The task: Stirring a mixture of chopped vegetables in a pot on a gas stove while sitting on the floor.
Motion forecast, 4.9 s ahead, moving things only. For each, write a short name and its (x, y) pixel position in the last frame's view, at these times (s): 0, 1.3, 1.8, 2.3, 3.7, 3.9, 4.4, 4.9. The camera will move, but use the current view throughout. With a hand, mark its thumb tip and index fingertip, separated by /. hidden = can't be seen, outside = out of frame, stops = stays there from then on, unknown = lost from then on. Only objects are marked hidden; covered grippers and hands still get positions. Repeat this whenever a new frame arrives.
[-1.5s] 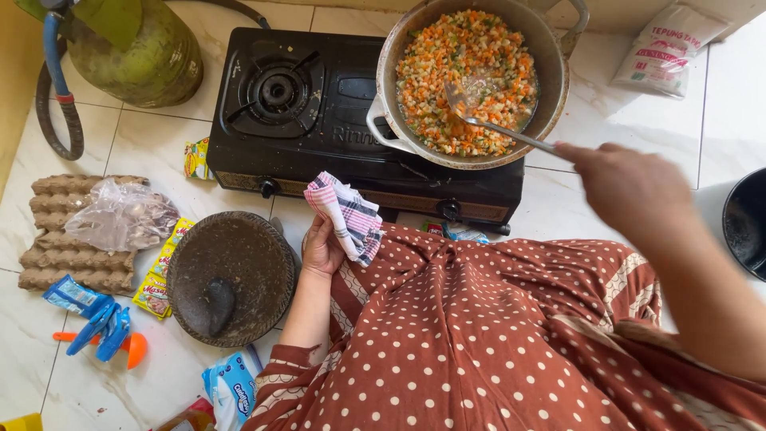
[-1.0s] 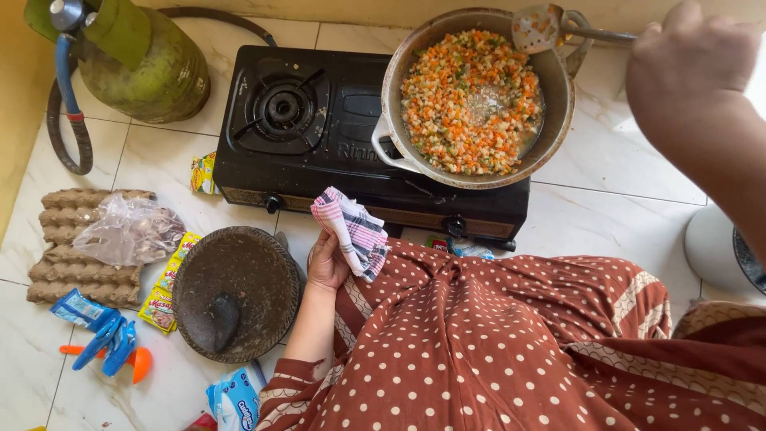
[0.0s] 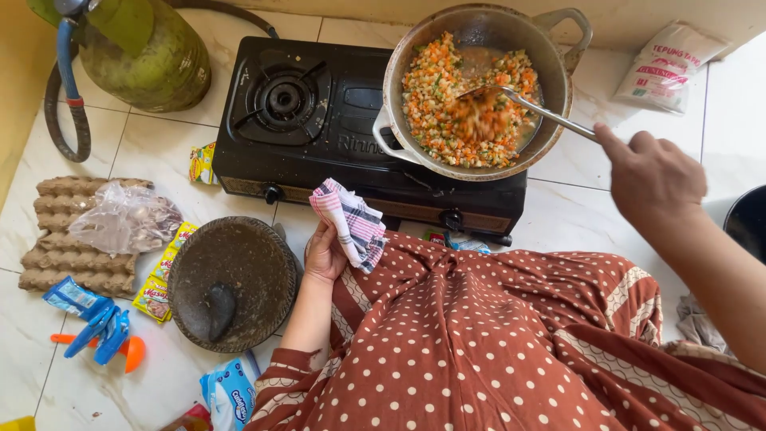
metal slotted spatula: (533, 107) (534, 99) (535, 74) (528, 105) (530, 138) (521, 140) (511, 117) (565, 100)
pink and white checked cloth: (349, 223) (353, 222) (351, 223) (355, 224) (299, 209) stops
left hand: (335, 227)/(335, 211) (337, 224)/(339, 209) (336, 224)/(337, 209) (339, 222)/(337, 212) (260, 269)/(250, 232) (278, 280)/(264, 254) (328, 295)/(309, 287) (337, 250)/(326, 250)
right hand: (623, 146)/(606, 121) (587, 131)/(581, 125) (603, 124)/(605, 98) (569, 138)/(564, 127) (594, 192)/(584, 172) (579, 188)/(572, 166) (562, 159)/(557, 139) (625, 152)/(619, 129)

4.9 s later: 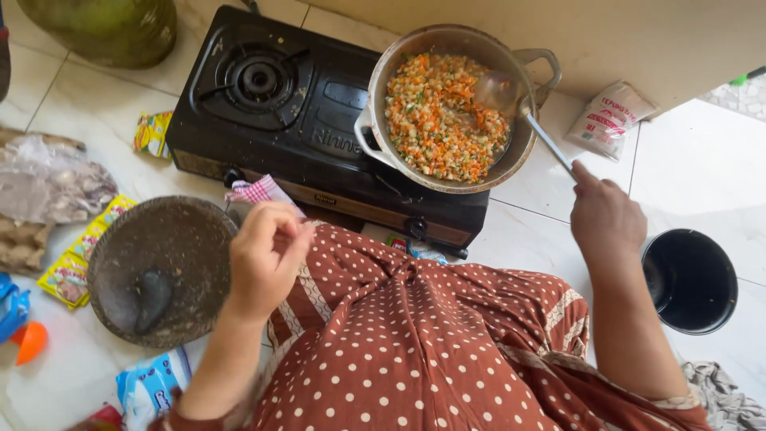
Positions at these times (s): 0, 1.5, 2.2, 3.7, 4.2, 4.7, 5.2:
metal slotted spatula: (539, 131) (484, 143) (500, 147) (514, 156) (508, 123) (534, 93) (504, 155)
left hand: (309, 239)/(297, 237) (328, 199)/(309, 178) (330, 198)/(313, 178) stops
right hand: (582, 188)/(579, 165) (537, 189)/(527, 169) (531, 189)/(527, 173) (544, 203)/(548, 195) (554, 174)/(554, 157) (562, 147)/(562, 115) (517, 207)/(517, 190)

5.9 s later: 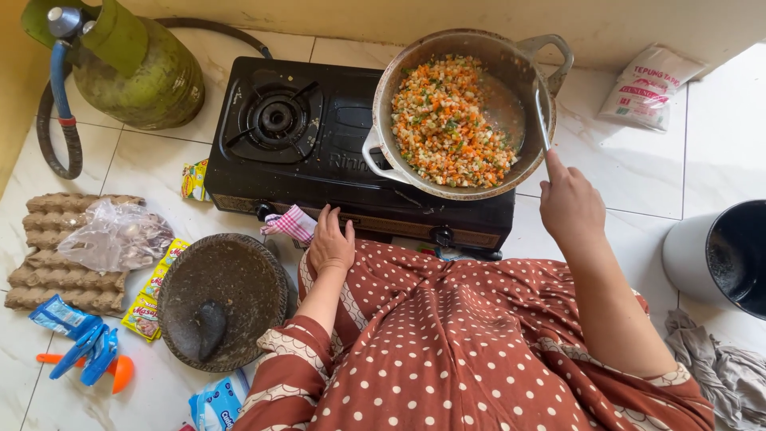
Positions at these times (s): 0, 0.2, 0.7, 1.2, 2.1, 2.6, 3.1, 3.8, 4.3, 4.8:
metal slotted spatula: (542, 126) (521, 154) (509, 142) (469, 164) (509, 193) (471, 165) (512, 149) (503, 157) (542, 121) (517, 173)
right hand: (545, 185)/(551, 153) (529, 207)/(532, 184) (530, 204)/(529, 174) (498, 233)/(493, 196) (567, 268)/(551, 234) (504, 229)/(499, 197) (534, 217)/(534, 187) (538, 213)/(531, 188) (552, 177)/(554, 149) (537, 192)/(531, 179)

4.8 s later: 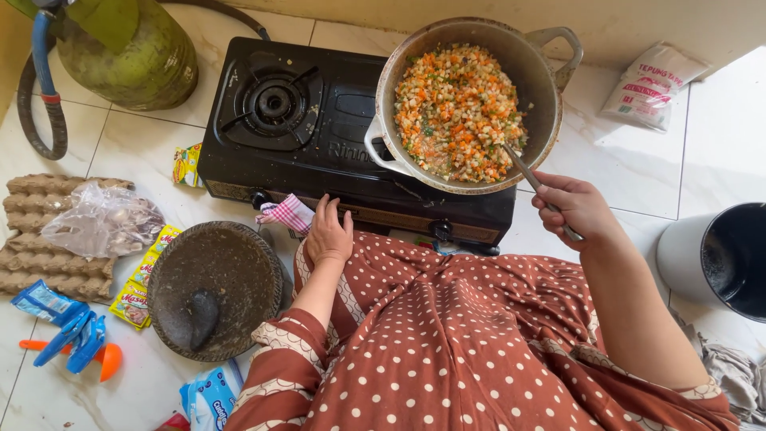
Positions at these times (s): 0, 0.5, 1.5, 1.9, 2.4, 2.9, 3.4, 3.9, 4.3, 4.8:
metal slotted spatula: (522, 168) (509, 126) (506, 166) (513, 174) (525, 130) (497, 139) (516, 133) (568, 99) (554, 147) (495, 170)
right hand: (541, 188)/(535, 174) (535, 186)/(532, 157) (518, 177)/(517, 164) (532, 192)/(526, 173) (544, 194)/(544, 164) (521, 219)/(520, 184) (531, 198)/(532, 167) (590, 160)/(591, 137) (598, 167)/(586, 164) (499, 175)/(503, 162)

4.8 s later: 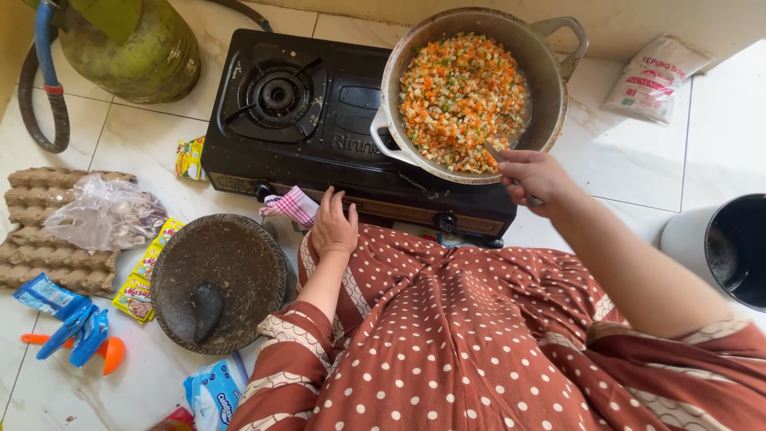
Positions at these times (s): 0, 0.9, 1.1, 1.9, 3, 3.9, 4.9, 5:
metal slotted spatula: (500, 159) (503, 133) (514, 125) (489, 136) (466, 145) (507, 153) (519, 104) (527, 110)
right hand: (504, 164)/(508, 151) (537, 162)/(525, 144) (556, 163)/(536, 146) (554, 189)/(540, 178) (508, 170)/(497, 151) (583, 200)/(573, 189) (546, 156)/(542, 152) (560, 171)/(550, 171)

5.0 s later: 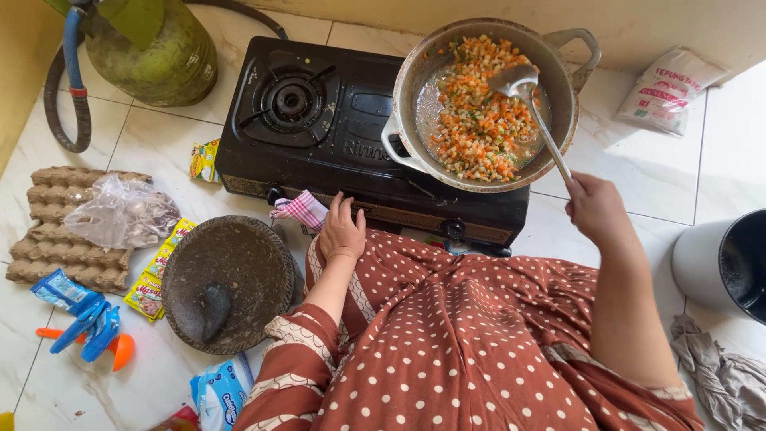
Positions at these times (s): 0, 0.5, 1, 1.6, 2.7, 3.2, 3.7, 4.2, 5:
metal slotted spatula: (539, 121) (541, 178) (485, 157) (501, 129) (567, 176) (550, 169) (504, 150) (559, 146) (521, 138)
right hand: (571, 182)/(562, 183) (635, 201)/(621, 194) (542, 173)/(522, 155) (552, 166)/(549, 150) (564, 250)/(577, 213) (549, 242)/(554, 212) (512, 192)/(514, 167) (608, 207)/(594, 181) (570, 183)/(554, 159)

